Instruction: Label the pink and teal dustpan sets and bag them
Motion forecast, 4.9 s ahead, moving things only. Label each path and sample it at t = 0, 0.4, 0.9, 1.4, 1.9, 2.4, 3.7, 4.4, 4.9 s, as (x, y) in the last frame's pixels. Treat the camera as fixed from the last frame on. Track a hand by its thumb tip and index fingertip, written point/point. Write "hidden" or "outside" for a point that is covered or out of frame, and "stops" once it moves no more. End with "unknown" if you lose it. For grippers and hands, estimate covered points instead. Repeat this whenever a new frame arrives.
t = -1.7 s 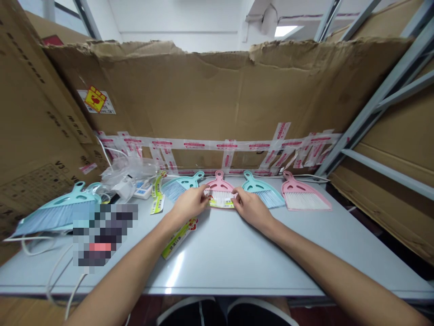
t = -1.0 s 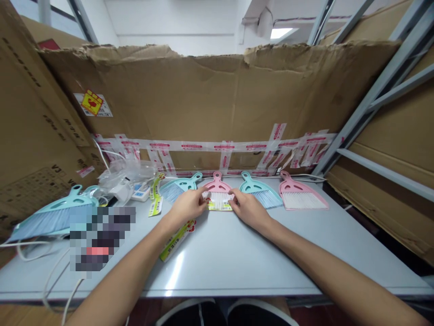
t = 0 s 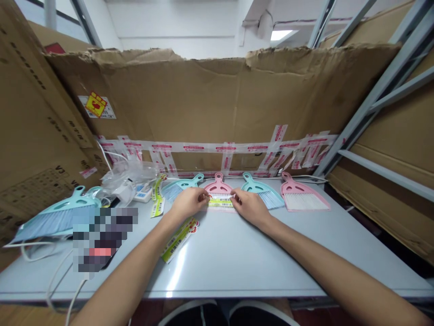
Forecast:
teal dustpan and brush set: (182, 187) (191, 191) (186, 191) stops
yellow-green label card: (180, 240) (180, 240) (180, 240) (193, 243) (220, 198) (226, 194) (182, 197) stops
left hand: (208, 199)/(208, 200) (192, 183)/(191, 182) (195, 206)/(188, 207) (200, 222)/(195, 220) (213, 190)/(209, 195) (212, 189)/(207, 194) (171, 187)/(169, 190) (162, 196)/(158, 197) (158, 189)/(155, 188)
right hand: (234, 198)/(231, 196) (232, 201)/(230, 198) (235, 207)/(231, 205) (235, 207)/(231, 206) (236, 201)/(237, 188) (240, 194)/(242, 189) (238, 197)/(241, 194) stops

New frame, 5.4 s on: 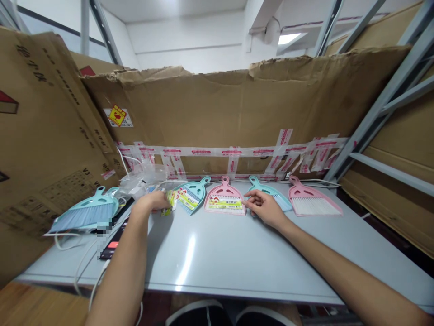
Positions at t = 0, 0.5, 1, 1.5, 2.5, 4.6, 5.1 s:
yellow-green label card: (170, 201) (168, 202) (200, 175) (246, 194) (263, 202) (269, 202) (269, 202)
yellow-green label card: hidden hidden (199, 179) (228, 211) (235, 214) (311, 204) (312, 204)
left hand: (171, 205)/(165, 204) (170, 209)/(164, 207) (201, 177)/(201, 176) (234, 214)/(236, 209) (238, 210)/(234, 216) unknown
right hand: (242, 202)/(245, 199) (241, 202)/(244, 199) (243, 198)/(244, 196) (248, 194)/(246, 192) (265, 197)/(263, 195) (316, 199)/(324, 199) (322, 187)/(327, 190)

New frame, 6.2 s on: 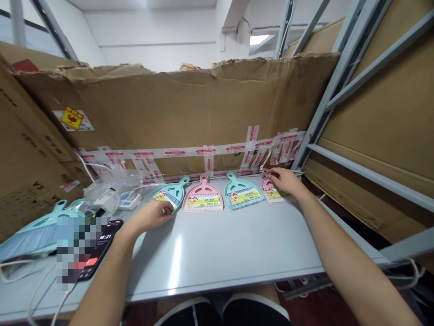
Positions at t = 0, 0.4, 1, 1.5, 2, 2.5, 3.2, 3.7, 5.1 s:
pink dustpan and brush set: (203, 195) (203, 195) (203, 195) (203, 195) (203, 195) (203, 195) (203, 195) (203, 195) (217, 196)
teal dustpan and brush set: (170, 195) (171, 194) (169, 197) (168, 196) (168, 196) (168, 196) (168, 196) (168, 196) (185, 199)
teal dustpan and brush set: (241, 191) (241, 191) (241, 191) (241, 191) (244, 193) (246, 191) (251, 189) (252, 189) (256, 187)
pink dustpan and brush set: (273, 188) (272, 188) (273, 190) (282, 188) stops
yellow-green label card: (203, 202) (203, 202) (203, 202) (203, 202) (203, 202) (203, 202) (203, 202) (203, 202) (219, 204)
yellow-green label card: (166, 198) (169, 199) (161, 204) (160, 204) (160, 204) (160, 204) (160, 204) (160, 204) (187, 205)
yellow-green label card: (244, 197) (244, 197) (244, 197) (244, 197) (246, 198) (249, 197) (261, 197) (263, 196) (267, 192)
yellow-green label card: (274, 194) (278, 193) (286, 192) (297, 191) (291, 192) stops
left hand: (173, 216)/(172, 215) (182, 216)/(181, 212) (190, 211)/(191, 213) (191, 210)/(191, 213) (191, 211)/(191, 213) (190, 206)/(191, 207) (192, 205)/(195, 200) (193, 208)/(193, 201) (192, 215)/(181, 189)
right hand: (269, 175)/(265, 174) (263, 178)/(259, 178) (261, 182)/(259, 184) (257, 178)/(259, 182) (256, 186)/(258, 188) (262, 186)/(259, 186) (225, 200)/(222, 200) (226, 200)/(224, 201) (231, 196)/(236, 202)

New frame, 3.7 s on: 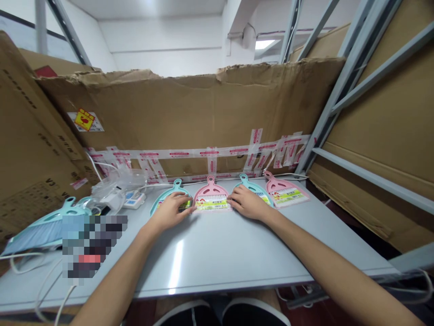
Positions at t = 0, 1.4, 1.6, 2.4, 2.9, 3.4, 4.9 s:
pink dustpan and brush set: (212, 196) (219, 197) (222, 198) (226, 200) stops
teal dustpan and brush set: (172, 197) (188, 199) (192, 200) (196, 202) (187, 203) stops
yellow-green label card: (212, 203) (221, 205) (223, 206) (228, 208) stops
yellow-green label card: (184, 205) (189, 205) (192, 205) (194, 207) (181, 211) stops
yellow-green label card: (265, 199) (270, 195) (272, 195) (263, 200) (258, 203) (257, 204) (271, 198)
yellow-green label card: (288, 195) (294, 193) stops
clear plastic bag: hidden hidden hidden hidden hidden (133, 182) (209, 185)
left hand: (195, 209)/(195, 202) (194, 216)/(184, 189) (196, 215)/(187, 189) (195, 221)/(195, 190) (151, 177)/(161, 179) (145, 178)/(155, 180) (192, 192)/(194, 190)
right hand: (228, 202)/(227, 203) (233, 198)/(239, 204) (234, 197)/(243, 204) (242, 188)/(245, 197) (251, 182)/(255, 189) (247, 185)/(253, 193) (231, 189)/(232, 178)

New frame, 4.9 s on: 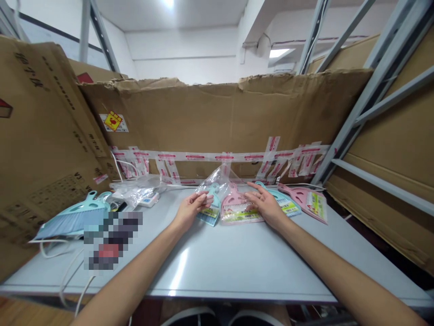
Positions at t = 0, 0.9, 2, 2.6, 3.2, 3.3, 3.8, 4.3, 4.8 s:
pink dustpan and brush set: (237, 205) (237, 205) (237, 205) (237, 207) (247, 208) (248, 209) (251, 220) (250, 231) (249, 232)
yellow-green label card: (241, 215) (241, 215) (241, 215) (241, 218) (255, 217) (256, 218) (263, 230) (266, 239) (266, 241)
clear plastic bag: (222, 188) (225, 199) (207, 180) (206, 184) (209, 196) (210, 197) (210, 205) (208, 217) (209, 220)
left hand: (206, 194)/(207, 192) (207, 199)/(207, 201) (194, 187)/(195, 189) (195, 188)/(192, 189) (199, 190)/(198, 192) (199, 190)/(197, 192) (204, 196)/(200, 196) (211, 205)/(207, 199) (212, 203)/(211, 197)
right hand: (246, 195)/(246, 183) (247, 199)/(249, 201) (250, 194)/(248, 191) (253, 200)/(249, 198) (259, 196)/(256, 197) (259, 196)/(256, 198) (255, 201)/(253, 202) (251, 205)/(250, 206) (251, 205)/(249, 207)

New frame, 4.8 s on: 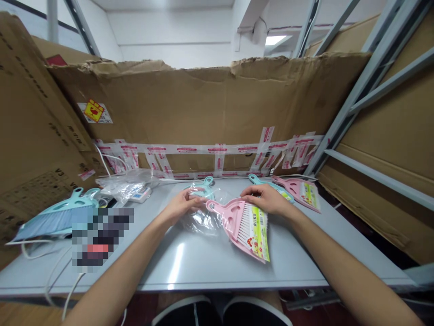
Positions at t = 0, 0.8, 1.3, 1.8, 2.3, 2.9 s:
pink dustpan and brush set: (242, 225) (247, 220) (252, 218) (241, 225) (232, 208) (224, 192)
yellow-green label card: (258, 232) (264, 228) (268, 227) (257, 232) (248, 211) (238, 193)
clear plastic bag: (202, 214) (199, 205) (197, 209) (201, 224) (206, 217) (202, 207)
left hand: (205, 197)/(204, 191) (194, 190)/(191, 192) (195, 192)/(195, 190) (210, 204)/(210, 195) (208, 199)/(206, 192) (199, 188)/(201, 185)
right hand: (244, 198)/(242, 199) (249, 194)/(247, 196) (251, 193)/(250, 194) (242, 199)/(241, 199) (247, 180)/(244, 182) (237, 195)/(238, 191)

